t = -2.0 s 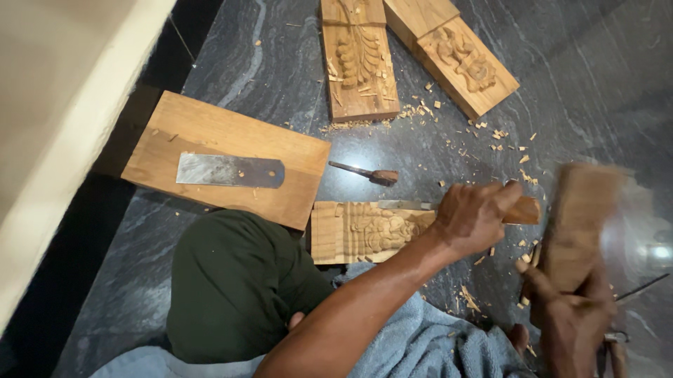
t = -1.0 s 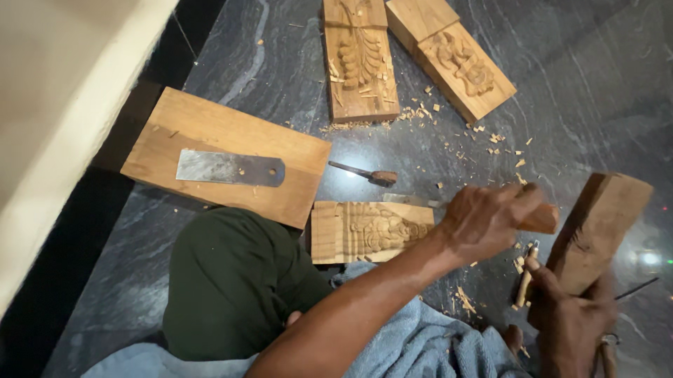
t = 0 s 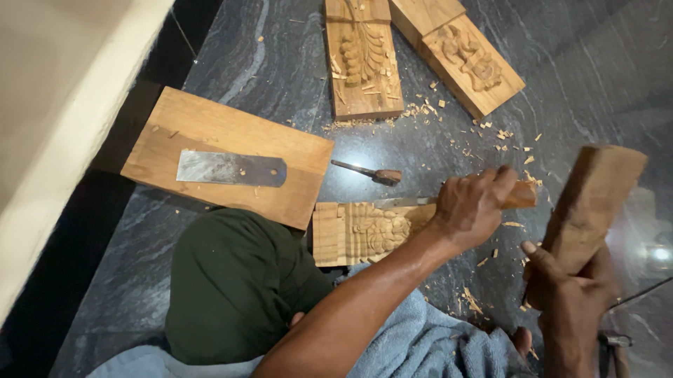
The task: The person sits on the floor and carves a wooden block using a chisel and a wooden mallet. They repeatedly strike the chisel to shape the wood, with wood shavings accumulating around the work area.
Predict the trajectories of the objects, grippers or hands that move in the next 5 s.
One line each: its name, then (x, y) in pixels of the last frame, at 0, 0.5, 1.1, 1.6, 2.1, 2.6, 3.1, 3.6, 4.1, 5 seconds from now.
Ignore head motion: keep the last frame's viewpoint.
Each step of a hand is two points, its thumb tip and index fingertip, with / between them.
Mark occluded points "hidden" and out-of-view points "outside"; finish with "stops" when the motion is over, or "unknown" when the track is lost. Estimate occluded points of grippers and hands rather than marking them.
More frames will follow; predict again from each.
wooden mallet: (587, 215) (550, 217) (607, 220) (634, 228) (639, 228) (574, 231) (633, 241) (637, 236) (598, 230) (582, 230)
large flat chisel with orange-brown handle: (459, 198) (460, 195) (501, 213) (478, 209) (479, 205) (475, 205) (487, 210) (474, 204) (462, 199) (462, 202)
left hand: (492, 189)/(504, 176) (489, 185)/(499, 179) (582, 220)/(594, 224) (519, 210)/(523, 201) (520, 205)/(528, 197) (531, 207)/(524, 202) (553, 208)/(542, 204) (510, 206)/(521, 195) (500, 198)/(511, 187) (501, 203)/(513, 193)
right hand: (523, 249)/(554, 235) (504, 254)/(525, 237) (553, 249)/(565, 242) (571, 248)/(589, 246) (576, 247)/(596, 250) (538, 262)/(564, 261) (564, 260)/(593, 259) (559, 263)/(587, 267) (529, 261)/(566, 251) (526, 256)/(563, 249)

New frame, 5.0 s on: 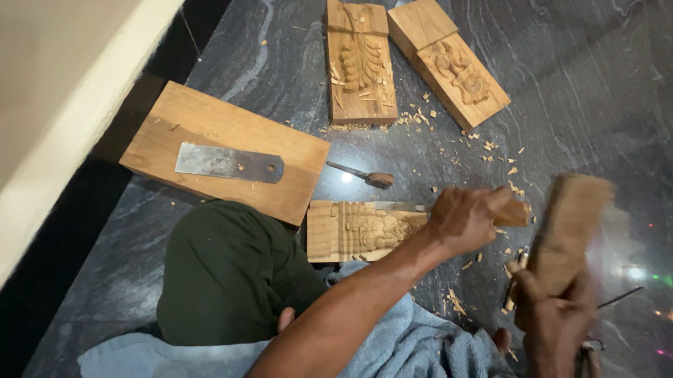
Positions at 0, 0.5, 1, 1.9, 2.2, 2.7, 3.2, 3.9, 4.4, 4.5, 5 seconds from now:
wooden mallet: (566, 239) (565, 240) (617, 246) (566, 215) (560, 199) (558, 224) (484, 254) (512, 268) (507, 266) (510, 266) (524, 278)
large flat chisel with orange-brown handle: (454, 210) (459, 210) (454, 208) (454, 194) (453, 190) (446, 127) (473, 188) (471, 204) stops
small chisel with dark brown handle: (363, 174) (363, 174) (363, 174) (363, 174) (363, 174) (363, 174) (363, 174) (380, 187) (383, 150) (375, 174) (382, 190)
left hand: (491, 213)/(503, 203) (509, 219)/(507, 219) (487, 209)/(500, 200) (491, 191)/(497, 170) (487, 178)/(489, 172) (495, 114)/(480, 66) (509, 221)/(507, 212) (371, 186)/(373, 186) (379, 161)/(383, 153) (386, 176)/(381, 171) (383, 202)/(382, 201)
right hand: (514, 264)/(548, 258) (515, 268)/(540, 260) (554, 264)/(577, 264) (517, 247)/(542, 233) (527, 233)/(559, 213) (525, 258)/(540, 249) (468, 292)/(484, 288) (489, 294)/(509, 297) (486, 298)/(507, 302) (490, 296)/(504, 298) (508, 303)/(507, 300)

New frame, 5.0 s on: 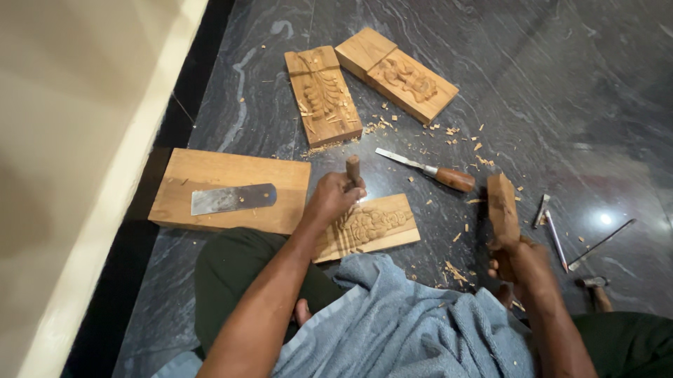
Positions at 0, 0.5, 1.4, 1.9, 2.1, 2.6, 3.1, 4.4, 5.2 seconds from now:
wooden mallet: (503, 218) (500, 207) (509, 186) (407, 186) (403, 186) (410, 187) (427, 188) (437, 180) (419, 183)
small chisel with dark brown handle: (354, 181) (347, 187) (352, 188) (363, 197) (362, 198) (343, 180) (348, 186) (337, 181) (343, 181)
left hand: (359, 191)/(359, 191) (358, 194)/(361, 192) (359, 200)/(365, 195) (360, 208)/(367, 205) (358, 207)/(366, 207) (352, 183)/(355, 181) (357, 193)/(359, 193) (352, 179)/(354, 174) (355, 186)/(351, 195)
right hand: (496, 244)/(496, 242) (490, 241)/(491, 233) (472, 240)/(500, 215) (430, 237)/(443, 180) (425, 239)/(432, 183) (425, 241)/(444, 184) (437, 244)/(466, 184) (439, 232)/(473, 174) (430, 239)/(457, 179)

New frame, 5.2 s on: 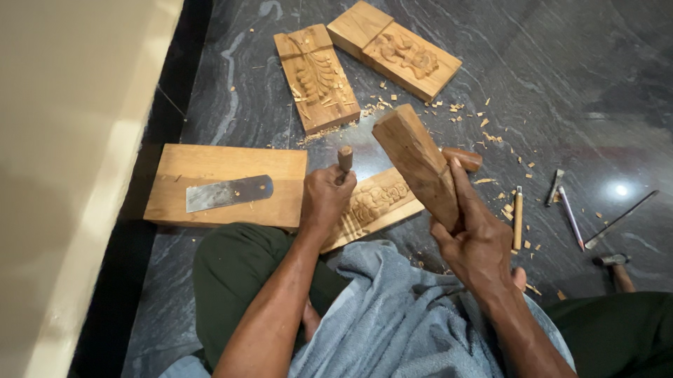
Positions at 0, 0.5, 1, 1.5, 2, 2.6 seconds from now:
wooden mallet: (419, 167) (410, 165) (380, 156) (420, 158) (423, 159) (398, 131)
small chisel with dark brown handle: (343, 169) (345, 170) (353, 180) (348, 168) (340, 160) (345, 164)
pale wooden block with carved figure: (368, 207) (368, 207) (368, 207) (371, 192) stops
left hand: (354, 173)/(351, 183) (353, 174)/(351, 174) (360, 180)/(354, 185) (354, 175)/(357, 167) stops
right hand: (433, 225)/(459, 160) (429, 223)/(452, 158) (419, 203)/(410, 150) (431, 213)/(458, 152) (432, 215)/(461, 151) (415, 192)/(437, 129)

